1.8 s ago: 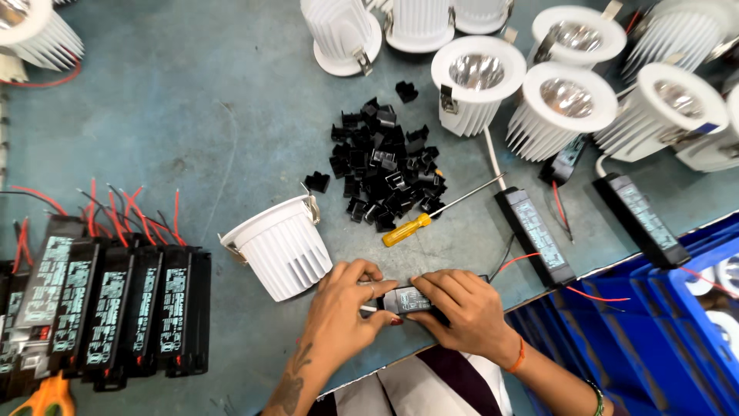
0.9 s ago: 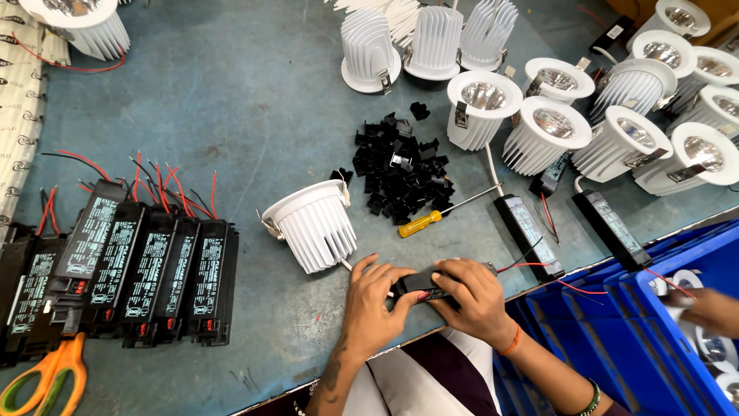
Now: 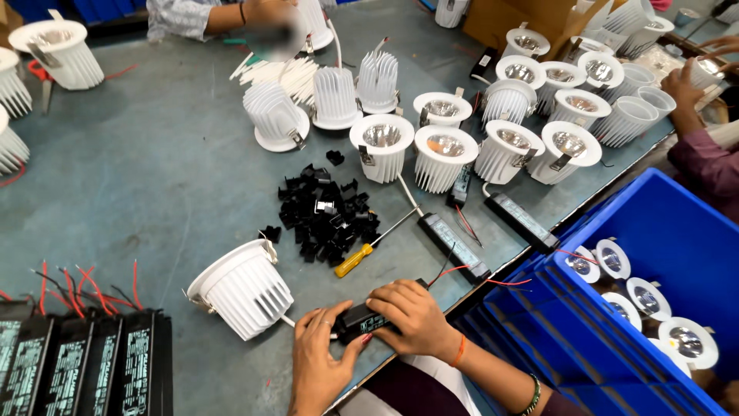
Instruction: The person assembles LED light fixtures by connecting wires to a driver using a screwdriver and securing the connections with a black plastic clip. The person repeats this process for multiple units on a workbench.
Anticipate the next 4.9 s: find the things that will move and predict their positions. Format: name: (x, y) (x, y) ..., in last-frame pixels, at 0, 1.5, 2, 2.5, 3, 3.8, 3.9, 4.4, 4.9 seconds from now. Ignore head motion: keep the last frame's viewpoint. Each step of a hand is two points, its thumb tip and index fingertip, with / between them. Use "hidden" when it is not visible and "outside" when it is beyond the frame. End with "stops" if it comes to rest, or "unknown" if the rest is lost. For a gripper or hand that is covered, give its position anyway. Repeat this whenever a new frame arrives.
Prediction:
white finned downlight: (240, 288) (240, 288) (240, 288) (240, 288) (240, 288) (240, 288) (235, 291) (340, 241) (431, 184)
black LED driver: (375, 314) (376, 324) (379, 321) (376, 325) (376, 325) (374, 327) (367, 329) (427, 322) (467, 250)
black LED driver: (454, 247) (454, 247) (470, 224) (464, 201) (459, 179) (459, 191) stops
black LED driver: (522, 222) (522, 222) (531, 217) (526, 208) (509, 193) (493, 188) stops
black LED driver: (461, 185) (461, 185) (461, 185) (461, 185) (463, 147) (453, 148) stops
white finned downlight: (382, 147) (382, 147) (382, 147) (384, 139) (370, 132) (363, 132) stops
white finned downlight: (442, 157) (442, 157) (442, 157) (444, 152) (428, 132) (418, 132) stops
white finned downlight: (506, 150) (506, 150) (506, 150) (512, 138) (506, 124) (496, 127) stops
white finned downlight: (442, 111) (442, 111) (442, 111) (442, 111) (444, 91) (428, 93) stops
left hand: (364, 336)/(349, 303) (368, 343)/(356, 315) (369, 342)/(358, 311) (366, 344)/(354, 317) (367, 345)/(353, 317) (370, 348)/(356, 318) (369, 348)/(355, 319) (398, 327)/(407, 304) (445, 253)/(452, 232)
right hand: (372, 332)/(371, 302) (345, 269)/(333, 258) (456, 240)/(507, 187) (446, 216)/(479, 157) (434, 187)/(472, 138) (234, 311)/(218, 231) (219, 304)/(221, 237) (349, 281)/(370, 227) (422, 200)/(447, 182)

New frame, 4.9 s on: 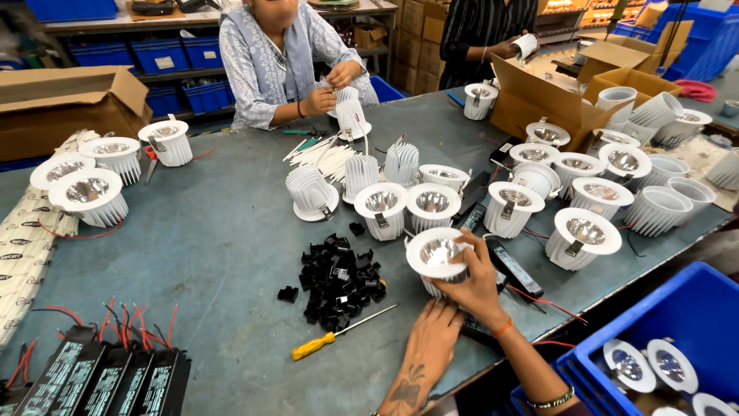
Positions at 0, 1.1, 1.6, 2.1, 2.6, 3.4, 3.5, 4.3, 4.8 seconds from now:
white finned downlight: (441, 261) (401, 261) stops
white finned downlight: (402, 165) (404, 162) (400, 103) (297, 351) (239, 386) (216, 376) (216, 378) (218, 386) (218, 386)
left hand: (455, 332)/(463, 311) (421, 340)/(416, 342) (419, 342)/(415, 341) (296, 390)/(248, 358) (229, 397)/(200, 391) (311, 409)/(316, 393) (311, 408)/(315, 394) (323, 399)/(324, 387) (315, 395)/(315, 391)
right hand: (430, 276)/(454, 260) (398, 176)/(391, 134) (401, 132)/(410, 89) (295, 398)/(322, 318) outside/(308, 399) (346, 378)/(336, 368) (345, 381)/(336, 372) (342, 385)/(338, 387) (339, 388)/(334, 385)

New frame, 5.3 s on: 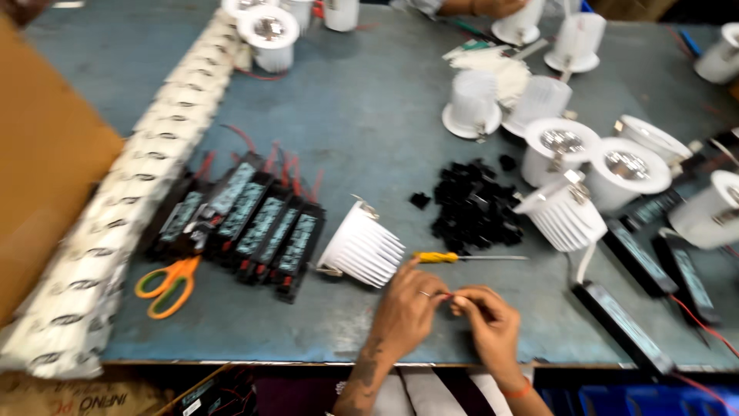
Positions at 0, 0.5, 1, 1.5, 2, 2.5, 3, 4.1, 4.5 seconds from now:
yellow-handled screwdriver: (455, 258) (455, 258) (455, 258) (455, 258) (455, 258) (455, 258) (458, 254) (646, 313) (591, 309)
black LED driver: (260, 225) (260, 225) (263, 227) (413, 219) (479, 298) (485, 299) (473, 303) (484, 303) (482, 303)
left hand: (443, 294)/(440, 290) (447, 301)/(447, 291) (442, 296)/(446, 275) (436, 285)/(439, 278) (440, 283)/(447, 279) (444, 288)/(446, 285) (439, 288)/(439, 285) (435, 308)/(437, 300) (433, 308)/(437, 297)
right hand: (461, 300)/(457, 298) (372, 254)/(359, 239) (285, 234)/(251, 220) (446, 242)/(433, 205) (487, 315)/(487, 284) (460, 292)/(464, 284) (462, 266)/(456, 257) (710, 316)/(627, 321) (625, 294)/(581, 324)

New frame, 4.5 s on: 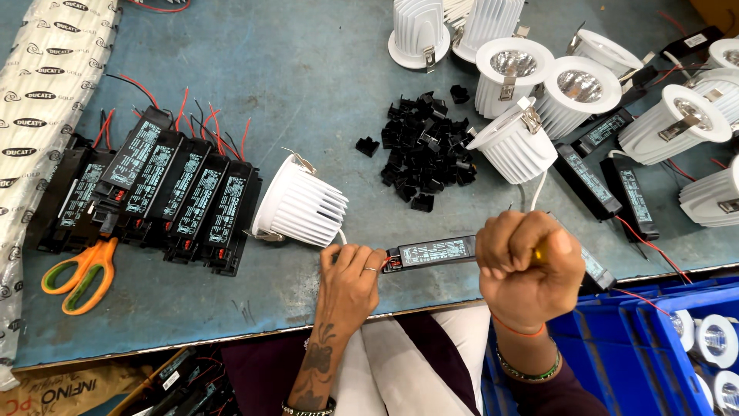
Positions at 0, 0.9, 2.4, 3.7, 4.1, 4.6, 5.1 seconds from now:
yellow-handled screwdriver: (535, 253) (488, 240) (471, 245) hidden (518, 291) (433, 271) (442, 274)
right hand: (567, 235)/(524, 269) (511, 210)/(486, 252) (487, 215)/(478, 256) (469, 232)/(461, 268) (459, 259)/(466, 257) (400, 263)/(400, 258) (410, 265)/(408, 260)

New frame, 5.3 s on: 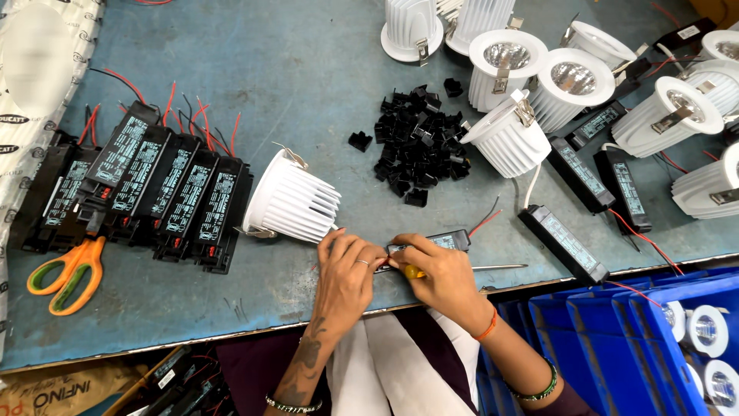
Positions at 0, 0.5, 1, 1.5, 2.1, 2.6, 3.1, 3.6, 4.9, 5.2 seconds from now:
yellow-handled screwdriver: (431, 270) (438, 273) (445, 268) (447, 268) (446, 269) (448, 269) (447, 267) (447, 270) (495, 241) (479, 241)
left hand: (379, 260)/(382, 254) (374, 253)/(375, 247) (377, 257)/(378, 251) (365, 262)/(380, 252) (377, 259)/(381, 255) (380, 258)/(380, 250) (369, 265)/(382, 256) stops
right hand: (396, 263)/(399, 257) (396, 267)/(391, 246) (403, 267)/(403, 247) (407, 267)/(407, 252) (405, 267)/(408, 254) (405, 266)/(408, 253) (404, 265)/(408, 254) (404, 268)/(405, 253) (531, 210)/(484, 252) (514, 207)/(475, 249)

